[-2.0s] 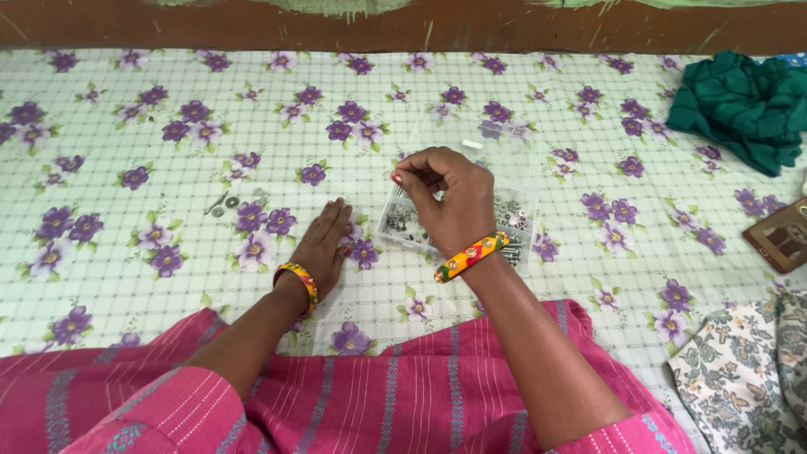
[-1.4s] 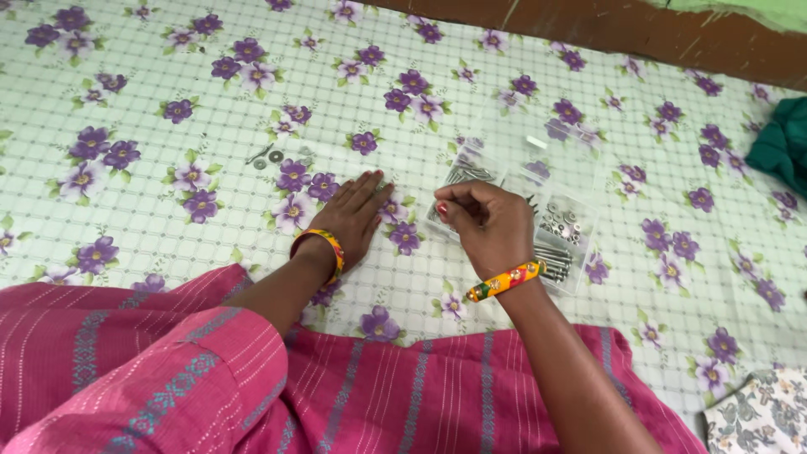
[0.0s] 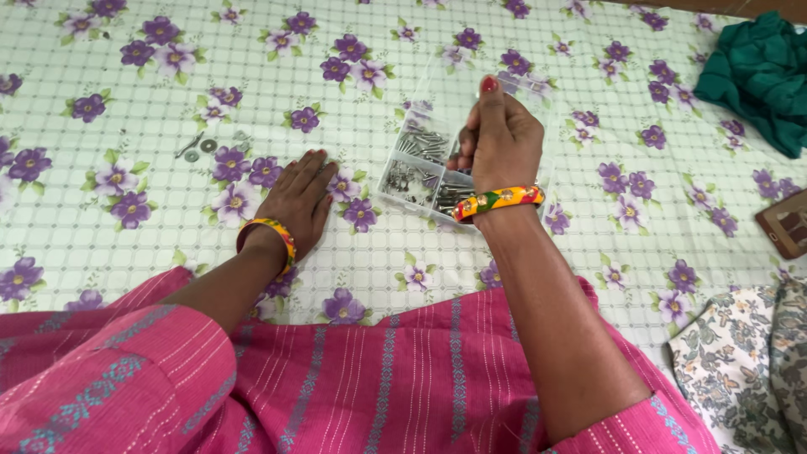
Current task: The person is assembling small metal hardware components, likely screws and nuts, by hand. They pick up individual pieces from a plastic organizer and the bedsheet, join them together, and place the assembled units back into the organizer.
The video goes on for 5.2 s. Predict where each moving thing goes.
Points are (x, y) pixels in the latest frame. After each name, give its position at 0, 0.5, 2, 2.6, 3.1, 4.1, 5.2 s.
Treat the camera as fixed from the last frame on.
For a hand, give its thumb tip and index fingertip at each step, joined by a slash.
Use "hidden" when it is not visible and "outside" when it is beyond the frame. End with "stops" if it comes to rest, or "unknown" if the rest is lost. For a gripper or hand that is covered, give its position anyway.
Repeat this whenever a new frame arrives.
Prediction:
small silver screw: hidden hidden (368, 134) (362, 131) stops
left hand: (328, 198)/(332, 164) (327, 154)/(330, 96) (354, 133)/(366, 143) (346, 129)/(353, 135) (345, 120)/(354, 130) (346, 115)/(356, 129) (348, 122)/(355, 131)
right hand: (492, 81)/(472, 127) outside/(508, 18) (379, 134)/(374, 122) (370, 131)/(365, 117) (377, 126)/(370, 114) stops

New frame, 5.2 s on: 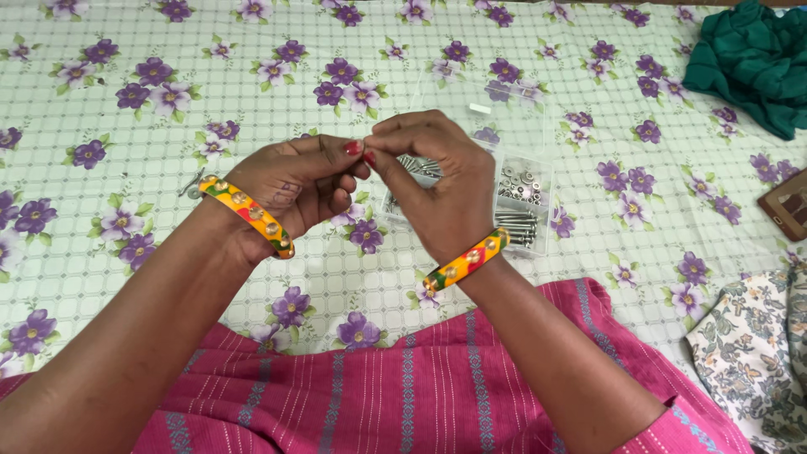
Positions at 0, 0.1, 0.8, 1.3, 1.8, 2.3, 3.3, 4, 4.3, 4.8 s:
small silver screw: (363, 146) (362, 146) (358, 148) (341, 173) (329, 190) (314, 199) (369, 163) (374, 131) stops
tiny metal nut: (366, 145) (364, 145) hidden hidden hidden hidden hidden (378, 131) (377, 128) (372, 129)
left hand: (349, 145)/(357, 153) (348, 146)/(354, 154) (345, 147)/(353, 155) (347, 139)/(354, 161) (328, 177)/(326, 176) (313, 201)/(316, 196) (362, 152)/(356, 130) (363, 130)/(374, 138) (359, 128)/(371, 141) (355, 124)/(366, 140)
right hand: (375, 152)/(375, 141) (375, 157)/(374, 143) (373, 155)/(367, 139) (366, 162)/(360, 152) (550, 126)/(549, 141) (549, 168)/(563, 162) (398, 159)/(386, 141) (386, 139)/(388, 130) stops

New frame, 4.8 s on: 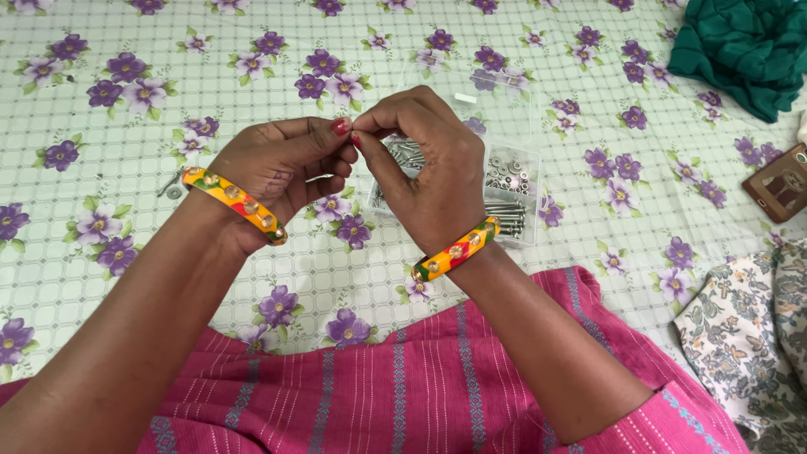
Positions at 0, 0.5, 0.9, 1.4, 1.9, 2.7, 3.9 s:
small silver screw: (349, 129) (352, 130) (352, 135) (359, 135) (360, 130) (359, 123) (433, 143)
left hand: (336, 124)/(347, 140) (339, 125)/(346, 139) (342, 132)/(350, 142) (348, 132)/(350, 136) (346, 129)/(349, 139) (339, 123)/(347, 131) (428, 135)/(433, 144)
right hand: (362, 133)/(364, 124) (362, 139)/(361, 123) (367, 136)/(364, 126) (369, 140)/(371, 126) (370, 134)/(364, 124) (370, 130)/(366, 119) (453, 157)/(455, 149)

